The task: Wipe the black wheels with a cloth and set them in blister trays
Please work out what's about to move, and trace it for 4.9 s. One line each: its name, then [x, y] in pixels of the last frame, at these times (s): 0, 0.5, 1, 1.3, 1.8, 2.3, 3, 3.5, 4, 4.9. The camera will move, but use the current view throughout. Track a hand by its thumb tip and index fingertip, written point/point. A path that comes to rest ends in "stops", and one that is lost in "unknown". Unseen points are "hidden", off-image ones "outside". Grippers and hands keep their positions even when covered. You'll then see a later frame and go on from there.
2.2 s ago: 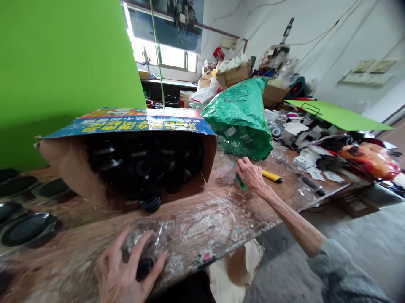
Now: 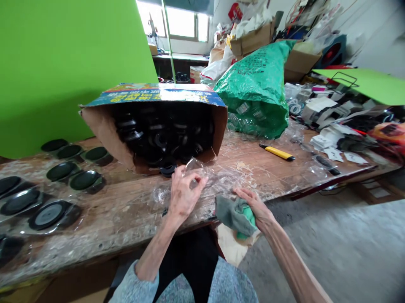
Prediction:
green cleaning cloth: [237, 215] [237, 231] [218, 262] [203, 184] [181, 212] [173, 190] [174, 240] [170, 262] [179, 255] [194, 282]
black wheel: [167, 171] [167, 171] [165, 165] [166, 199] [170, 189] [167, 198] [161, 211] [143, 227] [154, 230] [147, 206]
clear plastic blister tray: [162, 195] [141, 200] [128, 212] stops
clear plastic blister tray: [197, 173] [183, 192] stops
left hand: [206, 178]/[202, 183] [165, 188]/[160, 181] [170, 171]/[164, 160] [173, 206]/[170, 182] [164, 194]/[162, 181] unknown
right hand: [238, 191]/[238, 193] [229, 217]/[228, 212] [219, 232]/[216, 227] [193, 206]/[182, 193] [188, 184]/[182, 181] [182, 223]/[159, 217] [182, 275]/[162, 267] [179, 279]/[155, 286] [177, 238]/[173, 211] [190, 271]/[183, 264]

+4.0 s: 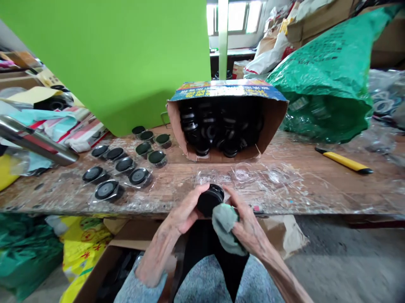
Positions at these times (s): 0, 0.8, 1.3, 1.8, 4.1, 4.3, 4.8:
green cleaning cloth: [228, 227] [236, 255] [234, 242] [231, 231] [230, 193] [220, 198] [217, 188]
black wheel: [210, 200] [200, 182] [190, 180] [179, 177] stops
black wheel: hidden hidden hidden [213, 143] [211, 198] [206, 193] [210, 205]
left hand: [207, 182]/[211, 190] [209, 185]/[205, 171] [214, 136]/[209, 121] [214, 146]/[211, 137] [206, 187]/[217, 186] [201, 184]/[220, 186] [220, 207]/[217, 194]
right hand: [226, 213]/[222, 191] [232, 245]/[226, 237] unknown

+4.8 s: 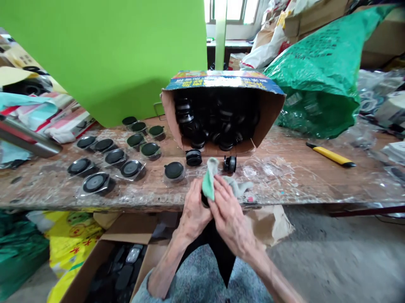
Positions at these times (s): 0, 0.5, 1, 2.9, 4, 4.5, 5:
green cleaning cloth: [213, 180] [253, 234] [255, 239] [226, 203] [225, 198] [301, 226] [310, 201]
black wheel: [206, 197] [235, 173] [255, 168] stops
black wheel: [230, 164] [230, 164] [230, 164] hidden [216, 186] [285, 158] [273, 160]
clear plastic blister tray: [269, 169] [269, 169] [269, 169] [269, 169] [269, 169] [269, 169] [278, 165]
left hand: [215, 199]/[212, 186] [246, 182]/[233, 163] [261, 175]/[256, 167] unknown
right hand: [213, 203]/[203, 188] [250, 211]/[244, 212] [248, 225]/[246, 214] [225, 208]/[216, 198] [227, 208]/[218, 203] [310, 200]/[300, 204] [304, 168]/[301, 170]

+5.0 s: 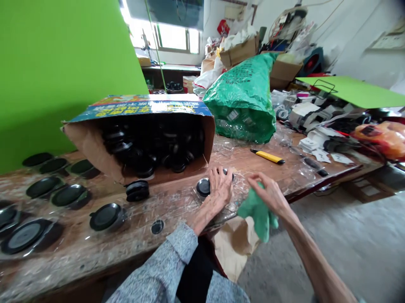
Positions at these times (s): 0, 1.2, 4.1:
green cleaning cloth: [258, 210] [209, 286] hidden
black wheel: [105, 217] [64, 238] [100, 195]
black wheel: [204, 188] [122, 219] [56, 216]
black wheel: [226, 174] [63, 244] [63, 244]
clear plastic blister tray: [106, 224] [63, 246] [100, 202]
clear plastic blister tray: [202, 193] [122, 227] [53, 225]
clear plastic blister tray: [230, 179] [60, 254] [60, 254]
clear plastic blister tray: hidden [205, 232] [189, 192]
left hand: [231, 185]/[230, 172] [128, 228]/[120, 212] outside
right hand: [247, 179]/[247, 180] [202, 232]/[205, 229] unknown

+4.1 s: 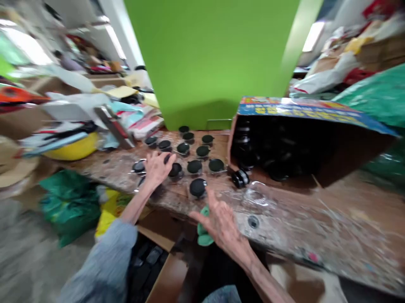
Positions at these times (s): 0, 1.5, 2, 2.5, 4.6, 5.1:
green cleaning cloth: hidden [278, 243] [275, 236] [253, 237] outside outside
black wheel: [240, 178] [257, 236] [262, 233] [242, 219] hidden hidden
left hand: [176, 160]/[173, 158] [279, 259]/[270, 224] [246, 224]/[250, 215] [242, 224]/[252, 224] unknown

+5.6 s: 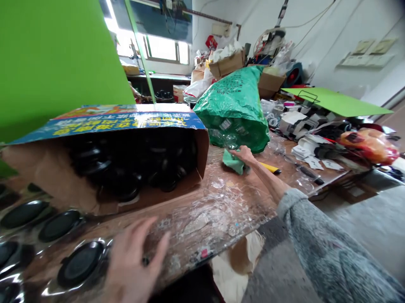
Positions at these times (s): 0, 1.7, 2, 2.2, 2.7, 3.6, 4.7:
green cleaning cloth: [234, 162] [261, 189] [240, 235] [246, 208] [292, 204] [279, 224] [245, 259]
clear plastic blister tray: hidden [171, 224] [170, 225] [193, 217] hidden hidden hidden
clear plastic blister tray: hidden [231, 161] [217, 199] [216, 196] [221, 206] [169, 224] [166, 228]
clear plastic blister tray: hidden hidden hidden hidden [307, 177] [283, 186] [219, 208]
left hand: [163, 237]/[154, 221] [173, 222]/[161, 211] [171, 222]/[158, 211] [195, 216]/[187, 203] [217, 203]/[217, 189] [175, 226]/[172, 205] [130, 189]/[111, 181]
right hand: [232, 150]/[239, 151] [243, 165]/[243, 166] [230, 202]/[231, 204] [238, 178]/[236, 167] [299, 180]/[304, 172] [273, 197]/[276, 189] [253, 249]/[247, 227]

